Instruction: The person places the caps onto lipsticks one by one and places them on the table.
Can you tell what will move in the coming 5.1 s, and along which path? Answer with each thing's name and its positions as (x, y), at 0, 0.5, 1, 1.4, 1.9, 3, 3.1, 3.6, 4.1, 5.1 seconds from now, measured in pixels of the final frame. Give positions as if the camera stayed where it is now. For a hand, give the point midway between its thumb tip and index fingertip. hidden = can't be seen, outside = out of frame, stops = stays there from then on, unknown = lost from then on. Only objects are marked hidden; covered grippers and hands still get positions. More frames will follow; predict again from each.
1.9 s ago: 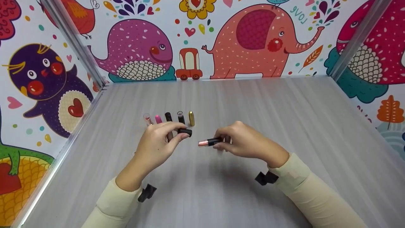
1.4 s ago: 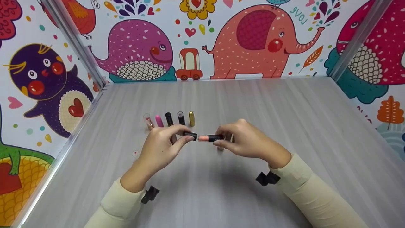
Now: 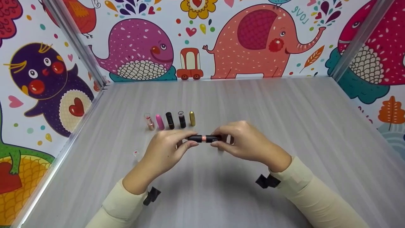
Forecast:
black lipstick cap: (195, 138) (196, 140) (197, 141) (197, 141) (201, 144) (207, 101) (207, 99) (211, 102) (216, 104) (209, 112)
black lipstick tube: (213, 139) (213, 139) (213, 141) (213, 142) (216, 145) (218, 106) (217, 104) (213, 112) (214, 113) (209, 120)
left hand: (198, 143) (198, 144) (199, 145) (200, 145) (203, 147) (187, 134) (186, 134) (185, 133) (186, 135) (139, 157)
right hand: (211, 146) (209, 146) (209, 147) (207, 149) (205, 149) (207, 107) (206, 107) (210, 106) (214, 109) (208, 117)

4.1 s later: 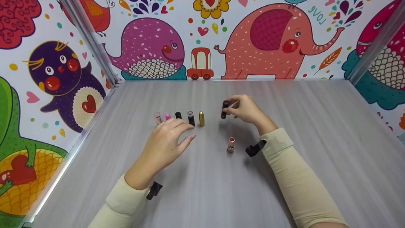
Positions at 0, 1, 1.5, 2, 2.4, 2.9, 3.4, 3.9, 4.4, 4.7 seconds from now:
black lipstick cap: (226, 105) (219, 113) stops
black lipstick tube: (223, 115) (219, 122) stops
clear lipstick cap: (146, 156) (146, 156) (148, 155) (149, 156) (153, 155) (166, 154) (171, 154) stops
left hand: (195, 136) (147, 156) (147, 159) (146, 158) (151, 155) (163, 155) (170, 154) stops
right hand: (224, 110) (217, 118) (217, 118) (224, 113) (227, 109) (221, 121) (220, 136) (224, 144) (228, 149) (230, 150)

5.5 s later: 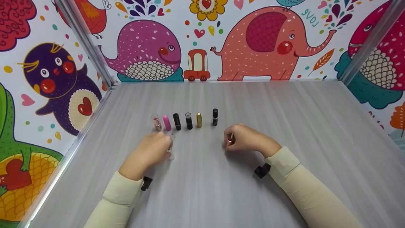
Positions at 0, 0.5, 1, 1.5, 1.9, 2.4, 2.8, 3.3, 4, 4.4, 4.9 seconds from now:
clear lipstick cap: (171, 155) (170, 155) (171, 155) (171, 154) (175, 132) (180, 119) (181, 120) (182, 122) (185, 126) (187, 127) (191, 130)
rose-gold lipstick tube: (229, 143) (228, 145) (229, 145) (229, 145) (229, 144) (229, 145) (229, 144) (235, 136) (229, 135) (225, 132) (222, 135)
left hand: (168, 156) (168, 156) (167, 156) (170, 156) (181, 136) (179, 125) (180, 125) (182, 126) (185, 130) (187, 132) (190, 134)
right hand: (228, 150) (228, 152) (229, 152) (229, 153) (229, 153) (229, 154) (229, 154) (236, 147) (229, 144) (224, 140) (222, 143)

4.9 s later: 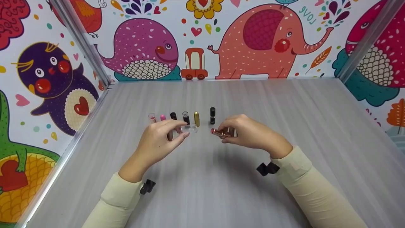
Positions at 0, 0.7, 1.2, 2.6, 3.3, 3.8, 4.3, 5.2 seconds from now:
clear lipstick cap: (189, 129) (197, 134) (201, 138) (201, 141) (202, 144) (203, 142) (218, 114) (238, 104)
rose-gold lipstick tube: (220, 134) (216, 138) (214, 141) (211, 141) (211, 144) (212, 142) (225, 116) (240, 111)
left hand: (187, 133) (194, 138) (198, 141) (201, 146) (204, 149) (202, 146) (201, 142) (200, 147)
right hand: (219, 141) (216, 145) (214, 148) (207, 147) (204, 152) (206, 149) (219, 122) (237, 112)

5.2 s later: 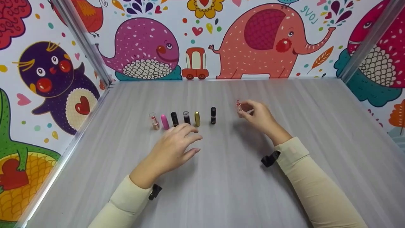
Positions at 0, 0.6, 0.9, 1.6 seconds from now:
clear lipstick cap: (239, 104) (234, 112) (232, 112) (227, 113)
rose-gold lipstick tube: (240, 111) (234, 118) (231, 119) (227, 119)
right hand: (237, 112) (233, 118) (230, 119) (226, 119)

